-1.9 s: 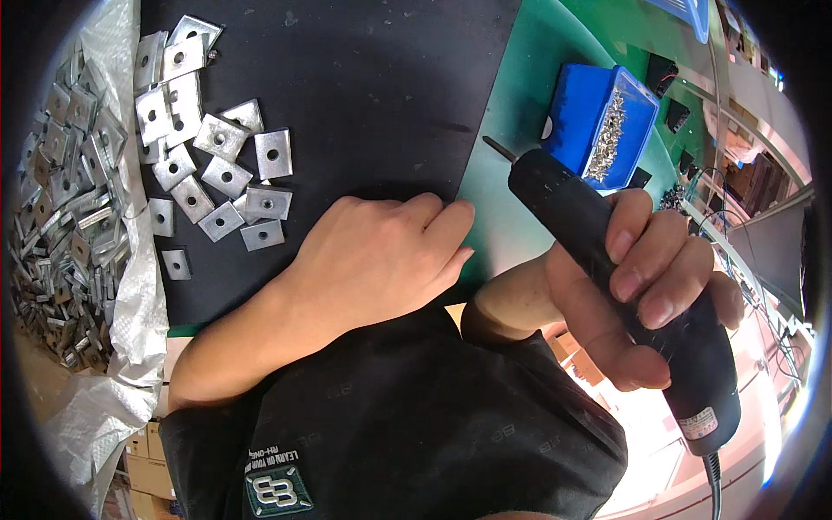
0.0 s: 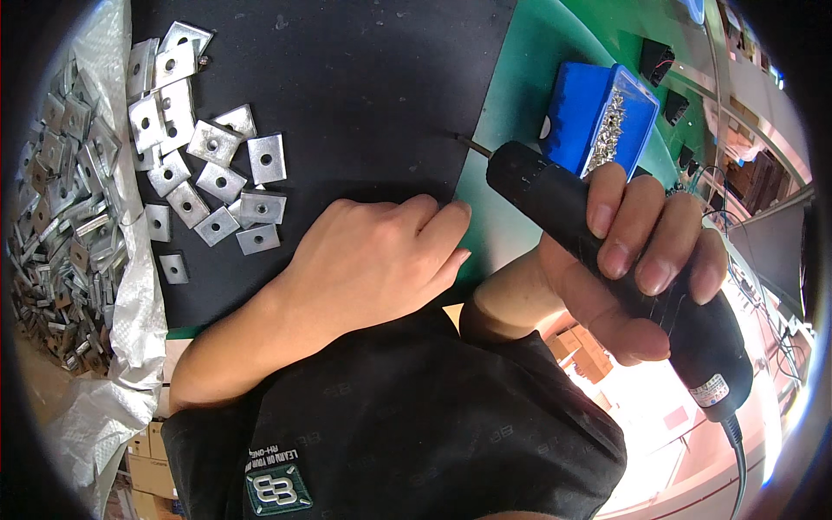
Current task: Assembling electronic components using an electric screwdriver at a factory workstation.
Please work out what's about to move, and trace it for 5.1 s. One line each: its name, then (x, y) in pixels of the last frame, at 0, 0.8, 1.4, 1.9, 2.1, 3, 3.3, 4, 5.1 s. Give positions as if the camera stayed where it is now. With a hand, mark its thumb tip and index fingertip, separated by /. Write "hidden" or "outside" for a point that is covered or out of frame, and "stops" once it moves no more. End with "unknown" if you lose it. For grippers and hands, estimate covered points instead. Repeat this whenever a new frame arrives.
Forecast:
black electric screwdriver: (624, 257) (637, 249) (635, 245) (640, 238) (641, 236) (650, 217) (657, 203) (632, 261) (642, 247)
right hand: (630, 396)/(707, 304) (659, 382)/(733, 283) (655, 394)/(744, 288) (665, 375)/(740, 243) (672, 373)/(731, 254) (686, 371)/(749, 223) (693, 367)/(756, 210) (646, 435)/(737, 293) (692, 387)/(752, 223)

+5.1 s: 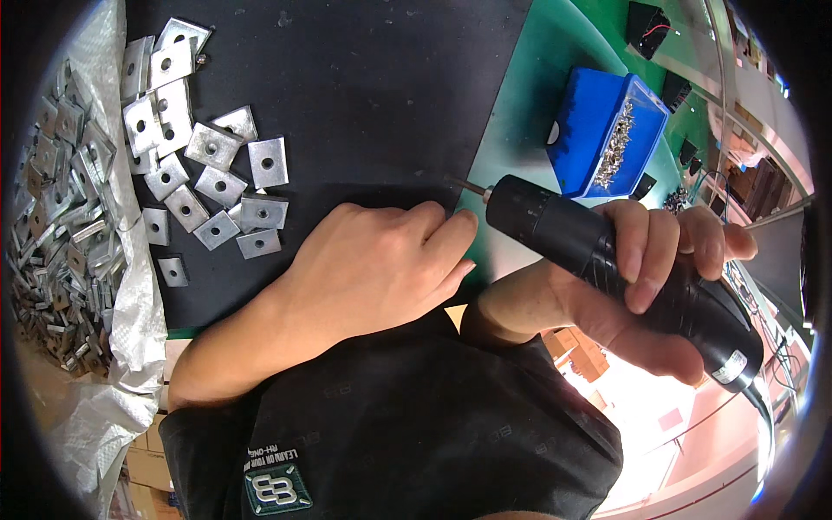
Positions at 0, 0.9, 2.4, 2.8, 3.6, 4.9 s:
black electric screwdriver: (627, 266) (626, 234) (625, 219) (616, 225) (591, 204) (607, 329)
left hand: (457, 266)/(459, 223) (452, 266)/(458, 219) stops
right hand: (670, 413)/(748, 248) (666, 397)/(760, 213) (687, 349)/(736, 241) (679, 345)/(725, 256) (644, 341)/(717, 191) (541, 345)/(643, 290)

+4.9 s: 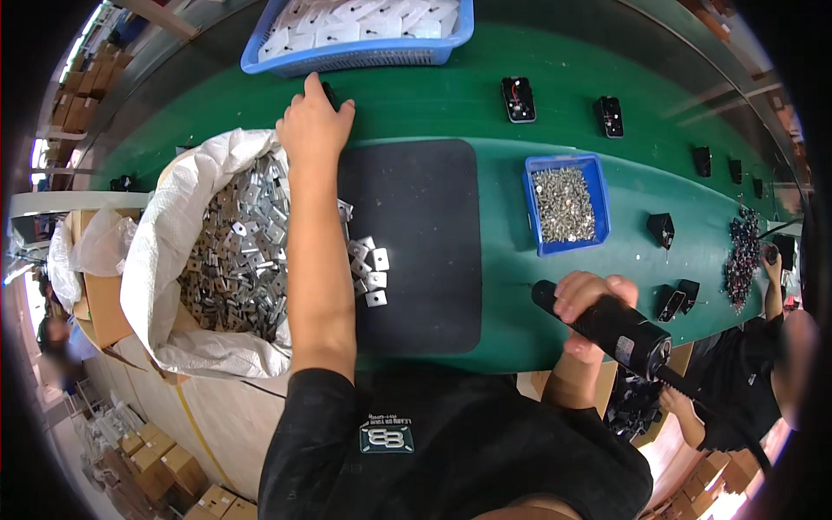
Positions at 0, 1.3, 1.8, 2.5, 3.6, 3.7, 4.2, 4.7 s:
black electric screwdriver: (605, 322) (617, 297) (613, 293) (673, 275) (648, 262) (649, 261) (673, 290) (673, 288)
black plastic housing with wires: (329, 96) (405, 103) (417, 224) (423, 218) (418, 231) (420, 230) (423, 216) (423, 216)
square metal plate with hole: hidden hidden hidden (362, 250) (424, 223) (426, 222) stops
left hand: (340, 107)/(306, 79) (405, 113)/(392, 85) (405, 234)/(417, 173) (358, 258)/(351, 250) (415, 218)/(420, 197) (414, 222)/(422, 199) (518, 250)/(532, 222) (561, 244)/(566, 228)
right hand: (556, 354)/(612, 274) (600, 324)/(616, 258) (612, 320)/(635, 242) (707, 291)/(731, 248) (649, 249)/(695, 221) (649, 248)/(696, 222) (696, 311)/(737, 265) (701, 313)/(734, 269)

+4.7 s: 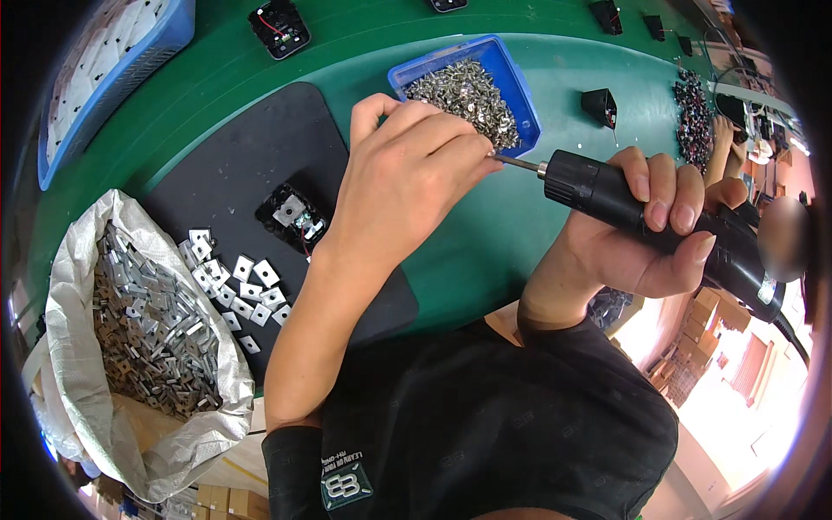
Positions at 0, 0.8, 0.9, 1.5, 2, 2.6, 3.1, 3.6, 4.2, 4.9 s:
black electric screwdriver: (660, 218) (588, 298) (567, 294) (340, 233) (337, 229) (345, 239) (314, 260) (299, 281) (269, 290) (330, 279)
black plastic housing with wires: (293, 217) (293, 217) (293, 217) (314, 216) (319, 217) stops
square metal plate with hole: (289, 211) (289, 211) (289, 211) (309, 208) (314, 206) (312, 207) (313, 207) (314, 211) hidden hidden
small silver screw: (494, 156) (377, 249) (363, 247) (251, 243) (255, 241) hidden hidden hidden hidden hidden
left hand: (480, 169)/(481, 149) (415, 277)/(356, 213) (375, 298)/(287, 216) (341, 241)/(293, 181) (339, 241)/(297, 179) (343, 238)/(300, 181) stops
right hand: (708, 261)/(742, 193) (642, 418)/(755, 306) (632, 417)/(739, 297) (367, 278)/(333, 82) (368, 285)/(326, 101) (370, 304)/(350, 115) (358, 341)/(276, 208) (367, 390)/(207, 248) (306, 376)/(196, 242) (402, 419)/(285, 306)

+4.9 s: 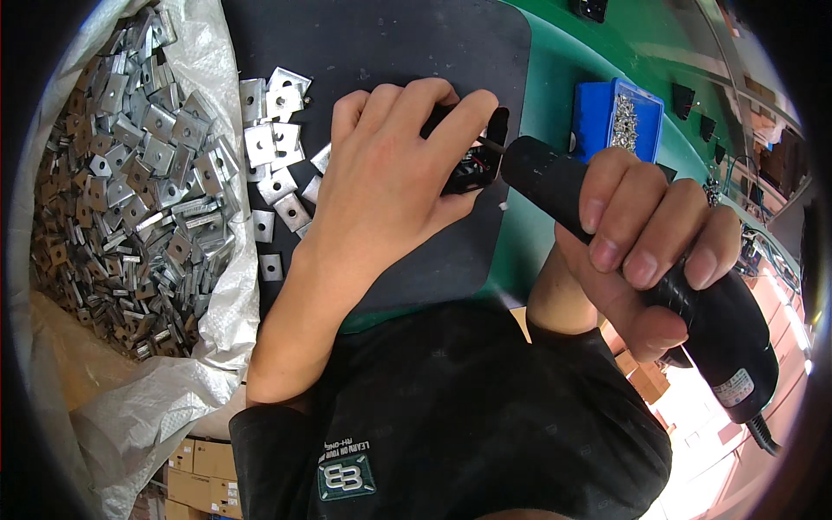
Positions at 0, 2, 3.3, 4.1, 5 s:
black electric screwdriver: (647, 247) (719, 222) (688, 250) (683, 252) (683, 257)
black plastic housing with wires: (473, 151) outside stops
black plastic housing with wires: hidden outside (435, 124) stops
square metal plate with hole: hidden hidden (370, 159) (448, 110) (403, 125)
left hand: (459, 185)/(492, 105) outside (367, 172)/(363, 156) (428, 126)/(444, 108) (399, 139)/(390, 125)
right hand: (650, 386)/(741, 277) (737, 246)/(756, 208) (729, 321)/(738, 286) (721, 325)/(732, 280) (717, 330)/(733, 277)

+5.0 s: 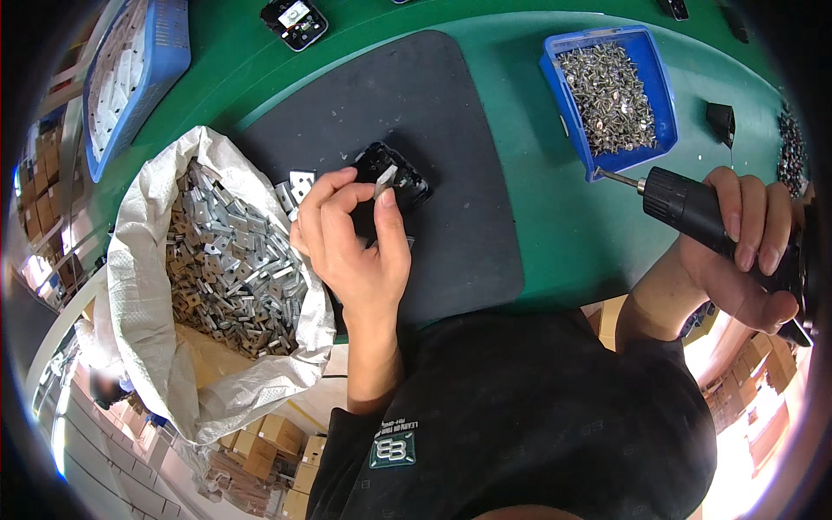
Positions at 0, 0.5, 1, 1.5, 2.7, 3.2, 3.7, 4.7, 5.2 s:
black electric screwdriver: (728, 231) (729, 238) (730, 240) (712, 289) (682, 355) (667, 353) (668, 344) (632, 293) (484, 233)
black plastic housing with wires: (394, 177) (394, 177) (394, 177) (394, 177) (394, 177) (394, 177) (394, 177) (394, 177) (422, 186)
square metal plate with hole: (385, 181) (377, 175) (390, 178) (396, 172) (396, 172) (396, 172) (396, 172) (396, 172) (416, 172)
small silver screw: (599, 172) (599, 175) (596, 176) (539, 230) (436, 321) (425, 315) (460, 287) (443, 239) (356, 197)
left hand: (386, 193)/(370, 188) (375, 188)/(362, 183) (384, 190)/(373, 183) (445, 238)/(414, 196) (447, 357)/(463, 287) (433, 342)/(452, 274) (463, 309)/(461, 257) (444, 228)/(339, 155) (446, 215)/(396, 144)
right hand: (778, 340)/(798, 251) (774, 347)/(798, 254) (773, 352)/(800, 253) (746, 407)/(803, 295) (755, 442)/(779, 406) (714, 465)/(745, 435) (708, 472)/(732, 445) (658, 468)/(732, 382) (539, 416)/(534, 242)

